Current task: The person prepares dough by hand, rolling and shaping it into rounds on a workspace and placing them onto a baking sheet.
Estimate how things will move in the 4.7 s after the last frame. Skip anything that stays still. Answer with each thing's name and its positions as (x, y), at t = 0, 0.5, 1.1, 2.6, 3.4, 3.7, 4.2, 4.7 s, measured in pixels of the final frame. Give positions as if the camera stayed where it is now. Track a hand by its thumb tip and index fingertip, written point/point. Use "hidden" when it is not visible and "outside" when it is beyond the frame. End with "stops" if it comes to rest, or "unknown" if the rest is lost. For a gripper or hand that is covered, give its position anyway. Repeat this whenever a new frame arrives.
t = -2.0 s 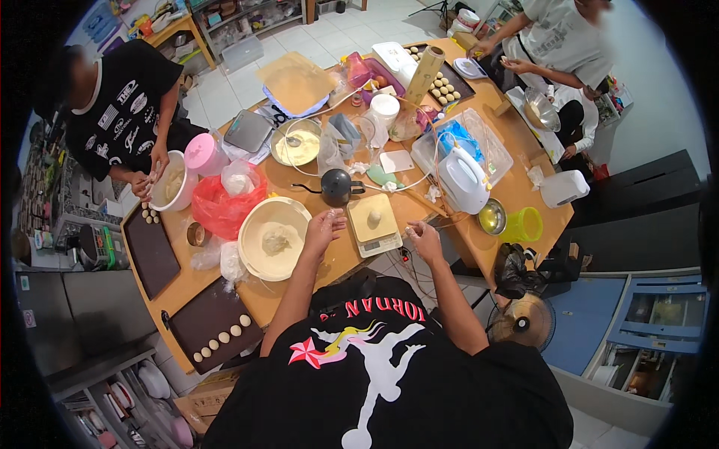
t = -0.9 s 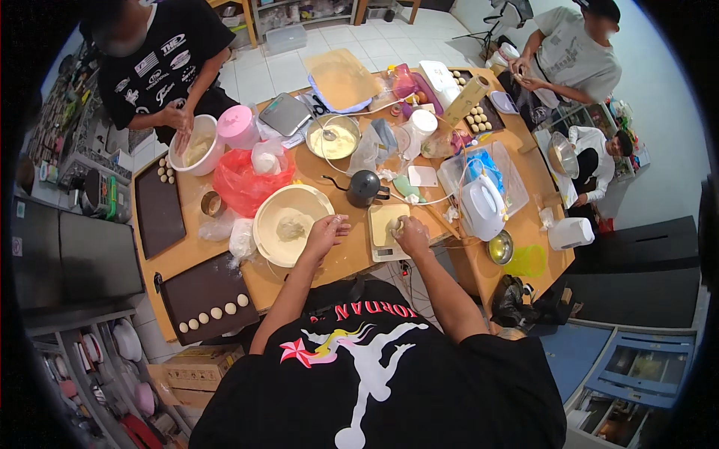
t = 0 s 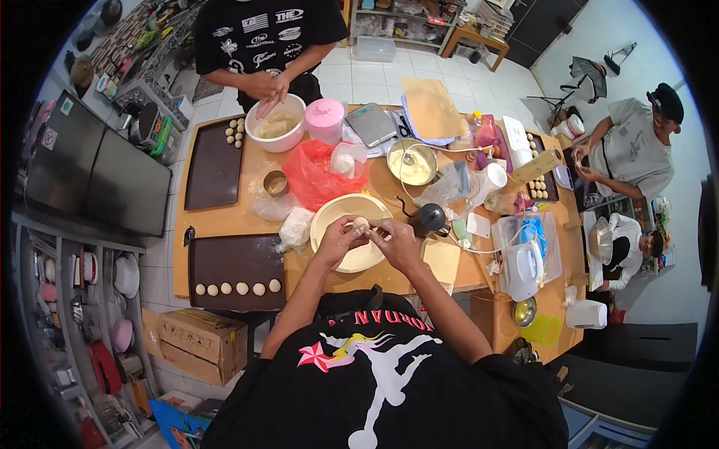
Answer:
left hand: (361, 225)/(364, 218) (358, 225)/(361, 222) (348, 224)/(352, 223) (338, 203)/(370, 198) (332, 201)/(369, 198) (332, 203)/(368, 200) (347, 203)/(370, 202) (326, 202)/(372, 201)
right hand: (369, 234)/(369, 222) (359, 231)/(364, 223) (368, 218)/(372, 215) (336, 232)/(340, 205) (329, 230)/(331, 202) (334, 230)/(342, 204) (353, 213)/(352, 190) (349, 220)/(353, 195)

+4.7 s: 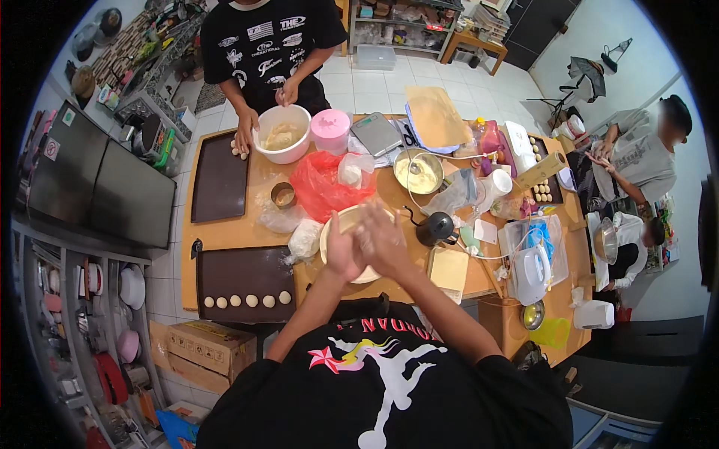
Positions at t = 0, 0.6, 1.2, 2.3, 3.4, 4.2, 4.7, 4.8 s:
small dough ball: hidden hidden hidden hidden (372, 226) (365, 228) (355, 236) (356, 244)
left hand: (335, 214)/(381, 212) (332, 211)/(389, 207) (333, 213)/(383, 212) (337, 213)/(377, 209) (364, 223)/(371, 216) (345, 220)/(369, 217) (328, 208)/(353, 210) (333, 204)/(364, 207)
right hand: (358, 232)/(362, 207) (342, 243)/(350, 208) (363, 238)/(361, 211) (358, 237)/(359, 209) (374, 234)/(375, 222) (372, 221)/(370, 221) (363, 243)/(361, 233) (362, 246)/(358, 239)

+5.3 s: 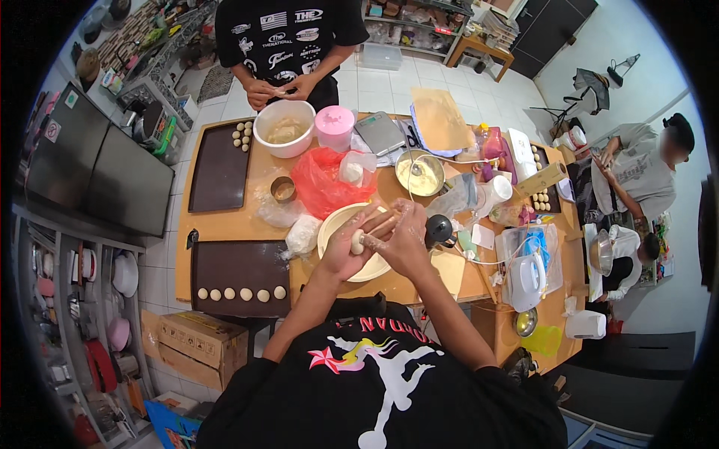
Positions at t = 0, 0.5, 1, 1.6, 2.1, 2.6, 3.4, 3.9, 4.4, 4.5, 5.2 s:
left hand: (359, 211)/(380, 202) (355, 217)/(362, 212) (333, 209)/(365, 195) (343, 211)/(390, 203) (334, 209)/(382, 211) (333, 208)/(382, 207) (347, 213)/(391, 211) (345, 210)/(394, 214) (348, 209)/(388, 210) (347, 205)/(384, 206) (344, 205)/(385, 204)
right hand: (372, 236)/(395, 203) (413, 189)/(400, 179) (343, 225)/(339, 195) (336, 243)/(342, 208) (349, 236)/(358, 209) (348, 244)/(356, 219) (353, 242)/(356, 218) (345, 244)/(352, 220) (358, 238)/(361, 218) (351, 243)/(350, 221) (347, 247)/(346, 219)

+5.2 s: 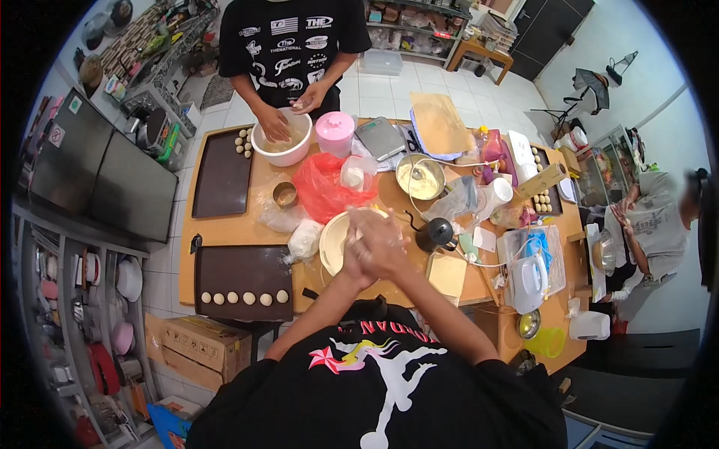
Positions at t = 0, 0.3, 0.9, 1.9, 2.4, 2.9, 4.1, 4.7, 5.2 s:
left hand: (340, 210)/(380, 207) (359, 224)/(398, 229) (348, 220)/(387, 215) (341, 208)/(376, 203) (340, 219)/(375, 208) (334, 214)/(370, 200) (321, 210)/(345, 191) (334, 205)/(328, 180) (325, 195)/(333, 171)
right hand: (343, 251)/(342, 224) (354, 237)/(358, 213) (347, 227)/(353, 208) (366, 216)/(362, 202) (332, 240)/(334, 211) (328, 243)/(336, 198) (361, 215)/(353, 197) (377, 195)/(356, 179) (375, 198)/(356, 185)

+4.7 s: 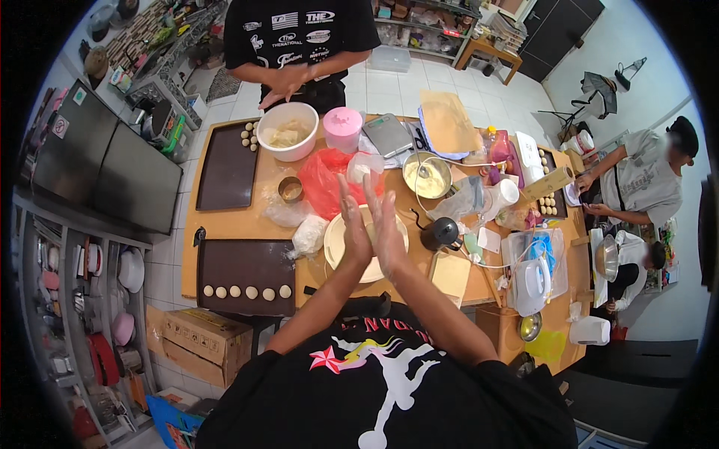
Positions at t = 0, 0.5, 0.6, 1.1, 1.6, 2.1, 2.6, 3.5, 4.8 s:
left hand: (346, 201)/(341, 176) (338, 191)/(346, 166) (346, 198)/(357, 172) (347, 204)/(366, 187) (354, 206)/(370, 193) (348, 201)/(360, 193) (347, 197)/(365, 190) (363, 206)/(381, 194) (350, 201)/(382, 192)
right hand: (390, 193)/(368, 176) (388, 196)/(368, 182) (397, 184)/(376, 172) (374, 198)/(363, 180) (388, 193)/(368, 183) (385, 200)/(369, 182) (382, 206)/(363, 190) (391, 192)/(384, 176) (373, 204)/(366, 180)

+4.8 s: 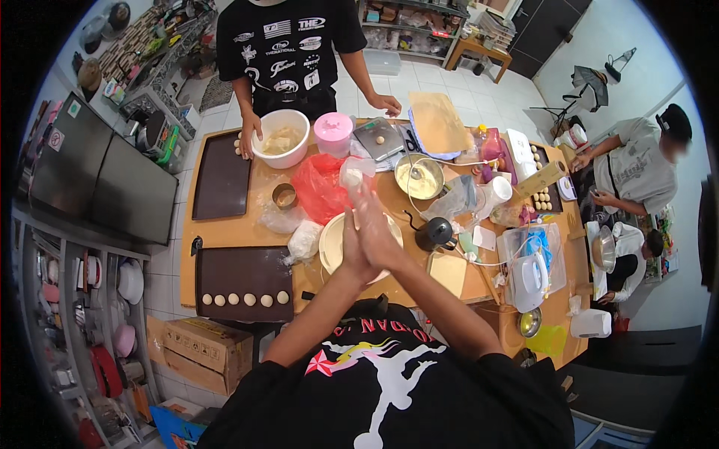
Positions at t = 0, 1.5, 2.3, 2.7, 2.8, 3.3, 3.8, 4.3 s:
small dough ball: hidden (350, 242) (369, 238) (366, 241) (365, 241) (361, 239) hidden hidden
left hand: (343, 204)/(375, 195) (315, 205)/(351, 206) (331, 201)/(384, 193) (348, 204)/(381, 196) (350, 205)/(380, 199) (354, 205)/(378, 196) (341, 209)/(384, 204) (339, 198)/(392, 195)
right hand: (365, 207)/(358, 183) (375, 245)/(377, 224) (366, 261)/(366, 232) (374, 257)/(372, 232) (374, 258)/(371, 232) (382, 238)/(385, 203) (356, 236)/(357, 202) (329, 249)/(327, 210)

